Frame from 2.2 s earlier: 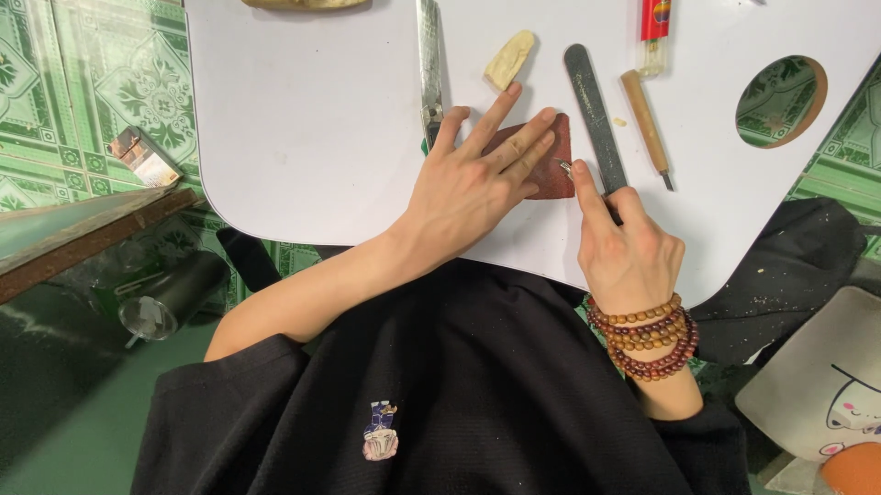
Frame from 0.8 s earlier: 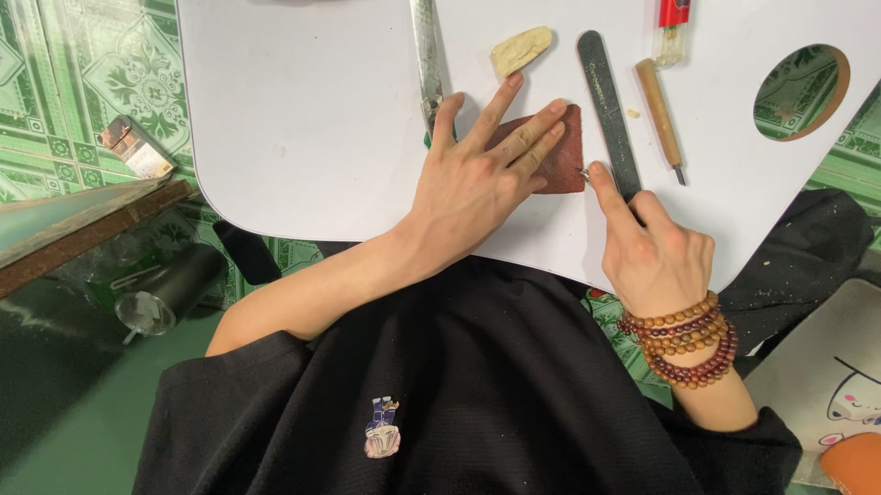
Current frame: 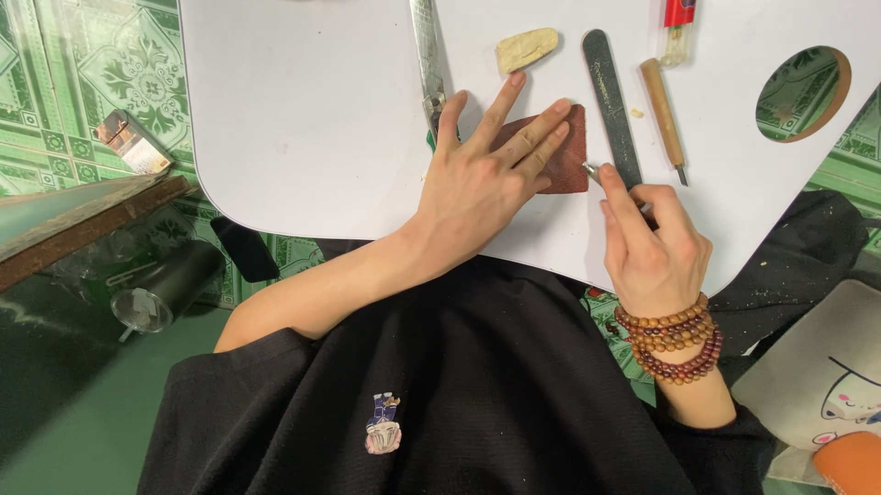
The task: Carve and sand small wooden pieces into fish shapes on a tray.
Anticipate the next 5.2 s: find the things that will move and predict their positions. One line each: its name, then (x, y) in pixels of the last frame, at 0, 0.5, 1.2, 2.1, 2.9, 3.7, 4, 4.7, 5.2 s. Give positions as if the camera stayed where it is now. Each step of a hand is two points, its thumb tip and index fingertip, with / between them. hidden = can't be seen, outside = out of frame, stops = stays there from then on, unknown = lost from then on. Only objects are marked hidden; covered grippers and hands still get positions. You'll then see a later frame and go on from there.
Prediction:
small pale wooden block: (527, 49) (527, 49) (527, 49) (527, 49) (527, 49) (527, 49) (527, 49) (523, 49) (488, 108)
slim black craft knife: (619, 201) (606, 190) (608, 197) (620, 256) (574, 277) (644, 160) (641, 167) (652, 181) (652, 181)
left hand: (550, 172)/(571, 117) (549, 172)/(567, 115) (549, 168)/(567, 114) (574, 188)/(585, 141) (558, 252)/(558, 252) (429, 158)/(401, 138) (459, 134)/(441, 118) (527, 55)/(506, 43) (497, 137)/(495, 81)
right hand: (609, 194)/(606, 169) (635, 204)/(595, 160) (636, 210)/(599, 168) (625, 271)/(629, 227) (587, 291)/(580, 254) (656, 176)/(669, 131) (625, 175)/(651, 130) outside (480, 346)/(471, 308)

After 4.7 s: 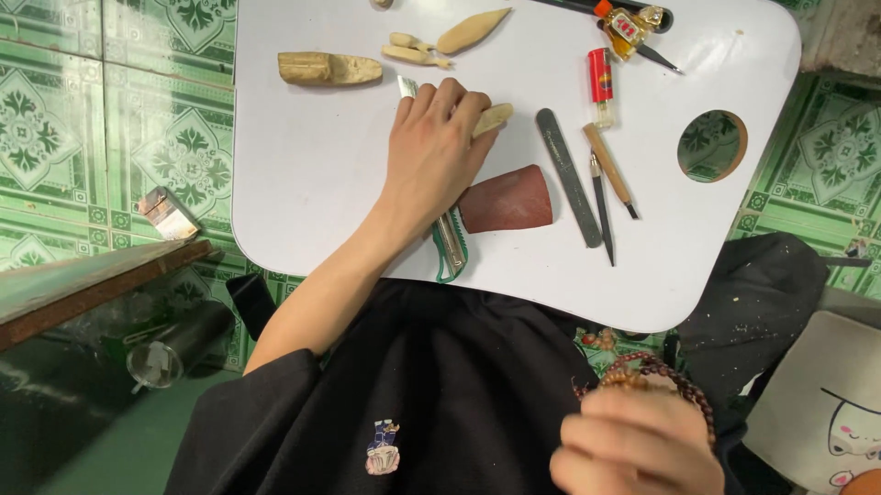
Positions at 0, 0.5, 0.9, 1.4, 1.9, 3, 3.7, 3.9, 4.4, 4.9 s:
small pale wooden block: (491, 118) (466, 153) (372, 172) (336, 175) (348, 148) outside outside outside outside outside
green utility knife: (443, 213) (443, 213) (443, 213) (427, 180) (526, 161) outside outside outside outside outside
left hand: (494, 121)/(478, 114) (472, 171)/(469, 133) (383, 175)/(379, 160) (341, 178)/(351, 169) (338, 152)/(358, 106) outside unknown
right hand: (578, 444)/(561, 466) (465, 315)/(456, 285) (571, 212)/(575, 191) (414, 210)/(443, 177) (514, 162)/(515, 132) outside (681, 35)/outside (642, 68)/outside (649, 73)/outside (652, 19)/outside

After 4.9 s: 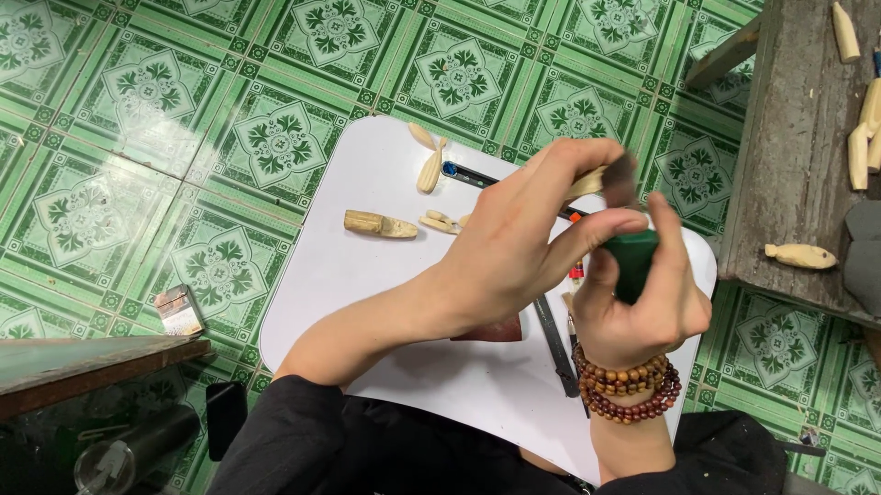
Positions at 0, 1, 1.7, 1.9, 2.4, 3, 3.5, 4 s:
small pale wooden block: (588, 184) (630, 193) (598, 155) (601, 160) (591, 197) (574, 219) (594, 244) (602, 223)
green utility knife: (626, 234) (638, 236) (694, 219) (697, 233) (639, 277) (641, 295) (638, 289) (636, 269)
left hand: (633, 222)/(621, 166) (630, 230)/(657, 173) (591, 166)/(641, 103) (595, 180)/(642, 113) (583, 207)/(652, 171) (584, 238)/(636, 184) (625, 320)/(656, 219) (631, 291)/(661, 184)
right hand: (604, 256)/(659, 201) (622, 263)/(678, 201) (673, 243)/(704, 189) (683, 264)/(720, 187) (655, 297)/(610, 269) (652, 327)/(616, 271) (632, 317)/(628, 263) (617, 299)/(641, 233)

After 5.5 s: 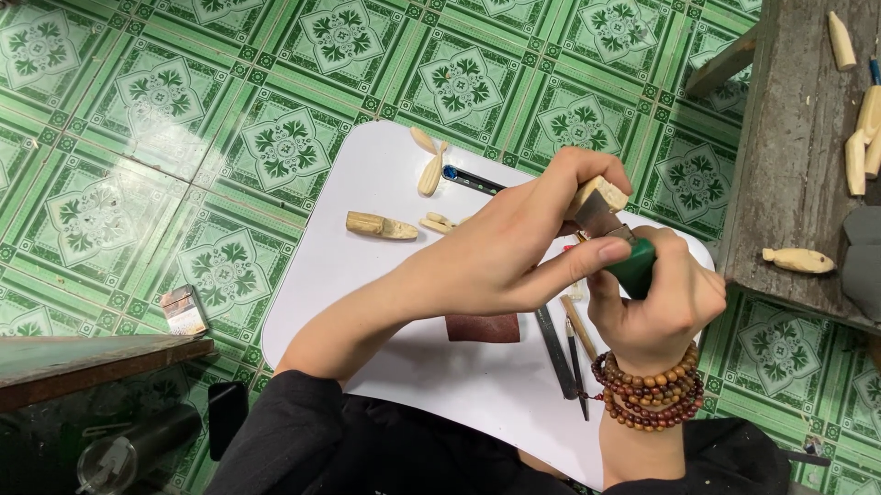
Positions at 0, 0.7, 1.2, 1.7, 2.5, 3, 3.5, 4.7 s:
small pale wooden block: (599, 195) (615, 196) (592, 223) (578, 212) (599, 213) (601, 218) (596, 214) hidden
green utility knife: (619, 245) (625, 250) (643, 250) (659, 250) (613, 259) (618, 256) (604, 254) (625, 263)
left hand: (617, 250)/(620, 197) (613, 244)/(634, 186) (620, 253)/(606, 222) (605, 237)/(639, 158) (609, 263)/(640, 208) (610, 252)/(613, 229) (614, 259)/(612, 227) (611, 269)/(601, 238)
right hand: (603, 274)/(638, 233) (602, 272)/(644, 242) (618, 281)/(660, 250) (629, 278)/(661, 254) (596, 288)/(631, 249) (597, 272)/(641, 255) (588, 284)/(621, 250) (608, 291)/(646, 262)

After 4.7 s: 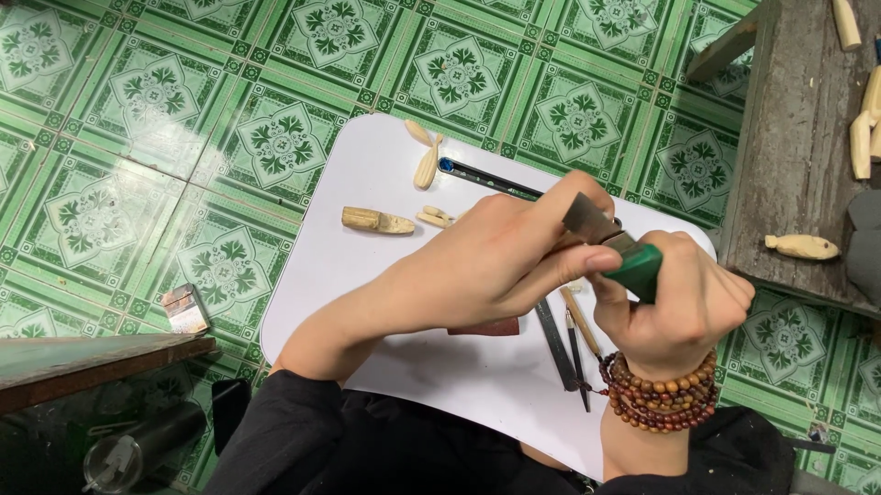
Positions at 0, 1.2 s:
green utility knife: (622, 253) (662, 244)
right hand: (604, 282)/(644, 252) (632, 272)/(652, 251)

